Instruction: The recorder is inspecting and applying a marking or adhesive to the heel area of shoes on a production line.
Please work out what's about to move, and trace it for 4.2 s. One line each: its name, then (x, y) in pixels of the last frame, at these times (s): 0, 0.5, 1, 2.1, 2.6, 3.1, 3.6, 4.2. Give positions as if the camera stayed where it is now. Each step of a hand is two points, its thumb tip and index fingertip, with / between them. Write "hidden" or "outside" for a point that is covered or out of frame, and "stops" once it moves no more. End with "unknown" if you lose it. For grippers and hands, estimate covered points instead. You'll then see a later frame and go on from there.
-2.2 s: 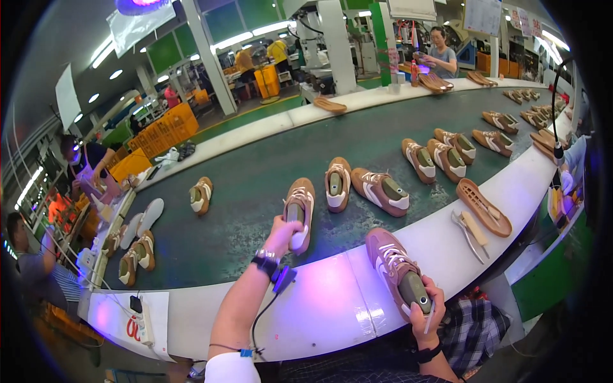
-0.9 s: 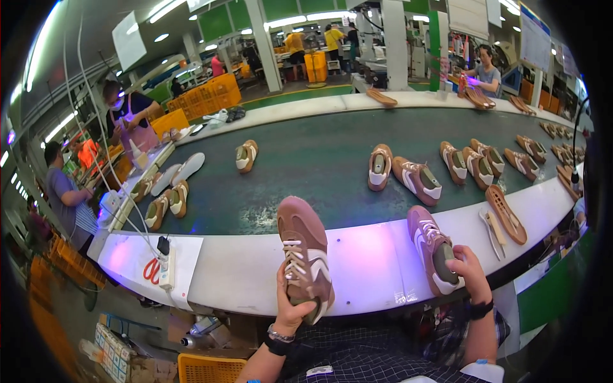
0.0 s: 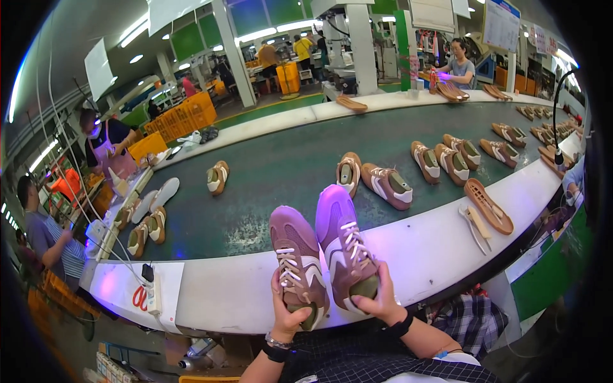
brown and white sneaker: (347, 249) (350, 263) (364, 264) (385, 272) (385, 273) (384, 272) (387, 274) (391, 274)
brown and white sneaker: (298, 266) (300, 278) (314, 284) (284, 293) (286, 295) (286, 293) (285, 296) (282, 302)
left hand: (307, 308)/(281, 269) (316, 323)/(277, 281) (302, 311)/(326, 282) (270, 299)/(273, 289) (274, 300)/(276, 289) (274, 299)/(276, 287) (278, 301)/(279, 290) (281, 308)/(276, 295)
right hand: (354, 298)/(364, 263) (356, 314)/(375, 272) (381, 286)/(350, 263) (402, 267)/(390, 262) (401, 268)/(388, 262) (400, 269)/(387, 265) (400, 273)/(391, 265) (397, 275)/(394, 262)

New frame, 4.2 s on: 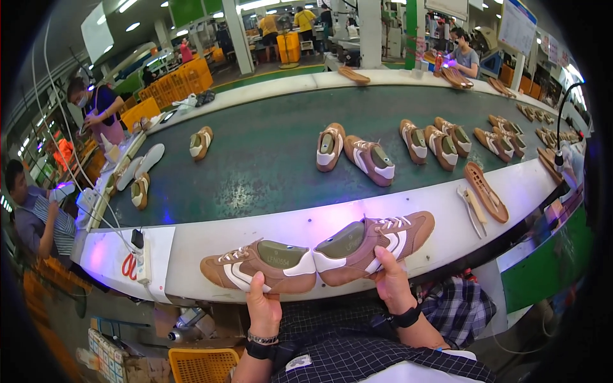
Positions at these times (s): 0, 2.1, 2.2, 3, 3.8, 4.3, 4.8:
brown and white sneaker: (372, 248) (435, 220) stops
brown and white sneaker: (260, 268) (225, 253) (224, 253) (289, 259) (300, 224) stops
brown and white sneaker: (329, 146) (328, 148) (327, 148) (363, 249) (359, 216) (347, 213) (344, 215)
left hand: (258, 274)/(255, 260) (246, 286)/(214, 266) (245, 284)/(214, 265) (270, 299)/(283, 254) (291, 282)/(266, 234) (304, 263)/(283, 222) (294, 265)/(294, 229)
right hand: (378, 249)/(376, 236) (321, 151)/(332, 148) (322, 148)/(328, 147) (390, 273)/(367, 249) (379, 268)/(378, 229) (362, 258)/(364, 213) (375, 247)/(350, 221)

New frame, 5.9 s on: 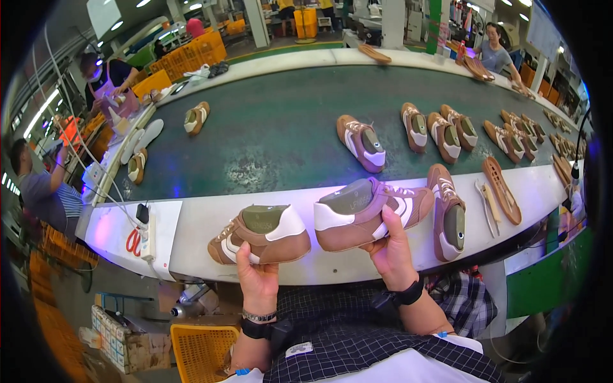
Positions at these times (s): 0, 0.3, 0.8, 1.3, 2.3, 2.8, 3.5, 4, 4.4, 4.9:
brown and white sneaker: (260, 236) (262, 236) (263, 238) (260, 241) (234, 235) stops
brown and white sneaker: (370, 214) (370, 217) (370, 220) (377, 221) (413, 205) (413, 205) (413, 205) (418, 207) (389, 210) (370, 225)
brown and white sneaker: (360, 143) (360, 143) (360, 143) (360, 143) (360, 143) (356, 143) (358, 168) (316, 242) (320, 250) (319, 247)
thin white and blue marking pen: hidden hidden hidden hidden (459, 197) (436, 183) (400, 164) (440, 222) (399, 254) hidden
left hand: (243, 243)/(247, 230) (246, 243)/(251, 230) (250, 245)/(254, 232) (252, 249)/(252, 234) (261, 252)/(253, 231) (333, 258)/(332, 242) (326, 234)/(335, 212) (295, 252)/(329, 235) (305, 265)/(327, 241) (300, 253)/(323, 238)
right hand: (387, 208)/(372, 200) (384, 210)/(368, 202) (384, 215)/(369, 207) (386, 216)/(374, 209) (433, 187)/(434, 168) (359, 146)/(367, 147) (378, 178)/(369, 171) (426, 220)/(441, 196) (387, 246)/(407, 213) (382, 212)/(388, 205)

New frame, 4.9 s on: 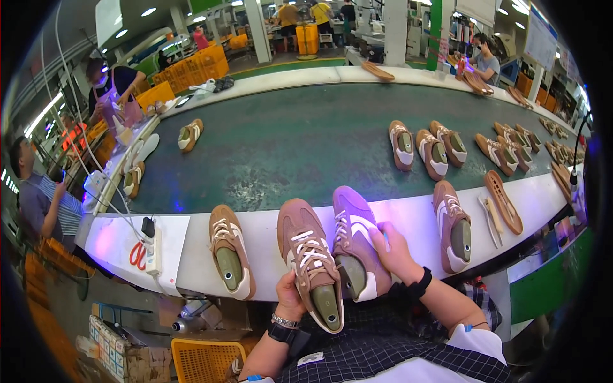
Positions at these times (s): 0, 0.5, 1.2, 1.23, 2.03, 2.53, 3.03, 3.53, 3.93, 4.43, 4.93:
brown and white sneaker: (358, 243) (367, 237) (395, 248) (396, 247) (393, 240) (395, 236) (412, 226) (412, 216) (410, 211) stops
brown and white sneaker: (309, 263) (310, 261) (314, 255) (318, 254) (328, 248) (325, 244) (310, 246) (304, 229) stops
left hand: (290, 269)/(314, 255) (281, 270)/(310, 255) (302, 287)/(313, 245) (306, 286)/(312, 241) (321, 275)/(323, 236) (311, 269)/(326, 232) (286, 243)/(300, 223) (285, 232)/(294, 221) stops
right hand: (370, 231)/(377, 224) (388, 240)/(368, 229) (410, 270)/(389, 235) (412, 270)/(392, 232) (406, 269)/(384, 231) (414, 259)/(381, 230) (429, 222)/(407, 209) (430, 209)/(414, 199) (426, 206)/(410, 198) unknown

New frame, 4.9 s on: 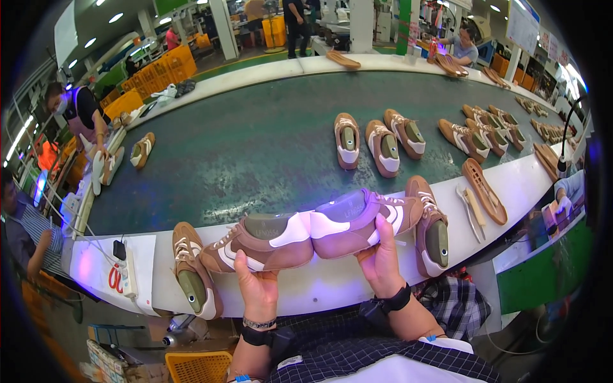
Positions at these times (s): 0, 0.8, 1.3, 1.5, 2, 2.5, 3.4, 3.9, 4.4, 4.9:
brown and white sneaker: (362, 223) (360, 222) (368, 220) (368, 221) (380, 244) (384, 221) (423, 209) stops
brown and white sneaker: (259, 242) (259, 242) (257, 244) (257, 245) (248, 267) (232, 264) stops
brown and white sneaker: (347, 141) (347, 141) (347, 141) (347, 141) (347, 141) (347, 141) (347, 141) (347, 141) (347, 141) (308, 135)
thin white and blue marking pen: hidden hidden hidden hidden hidden (416, 285) (381, 267) (395, 241) (349, 154) hidden
left hand: (237, 251)/(247, 237) (238, 249)/(249, 237) (243, 251)/(249, 237) (244, 252)/(250, 237) (222, 263)/(250, 247) (213, 271)/(236, 254) (217, 274)/(238, 256) (217, 274)/(237, 257) (220, 275)/(240, 259) (224, 278)/(243, 263)
right hand: (382, 215)/(366, 205) (379, 213)/(363, 206) (383, 214)/(371, 205) (384, 214)/(371, 206) (403, 228)/(373, 227) (391, 268)/(395, 250) (364, 255)/(386, 217) (383, 231)/(400, 210) (337, 150)/(336, 158) (323, 146)/(331, 146)

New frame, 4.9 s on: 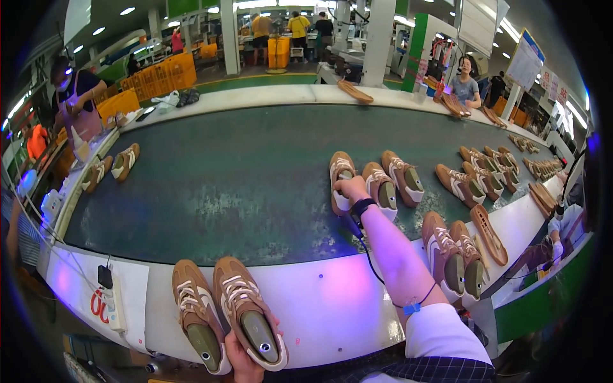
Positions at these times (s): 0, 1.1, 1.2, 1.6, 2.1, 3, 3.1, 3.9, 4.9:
brown and white sneaker: (249, 312) (307, 286) (301, 287) (291, 277) (293, 288) (318, 323) (319, 324) (317, 327) (310, 341)
brown and white sneaker: (342, 180) (349, 247) (342, 256) (334, 270) (341, 272) (365, 309) (366, 311) (348, 309) (330, 316)
thin white and blue marking pen: hidden (412, 318) (411, 314) (391, 306) (403, 290) (399, 315) (399, 315) hidden hidden
left hand: (235, 326)/(256, 310) (283, 309)/(304, 284) (290, 311)/(308, 284) (291, 307)/(300, 286) (291, 311)/(304, 297) (295, 318)/(315, 307) (296, 319)/(316, 308) (290, 317)/(315, 304) (325, 347)/(315, 320)
right hand: (337, 186)/(344, 185) (383, 330)/(406, 284) (382, 325)/(408, 277) (373, 318)/(380, 269) (398, 315)/(377, 265) (401, 325)/(373, 303) (399, 322)/(372, 302) (392, 308)/(358, 306) (370, 316)/(337, 317)

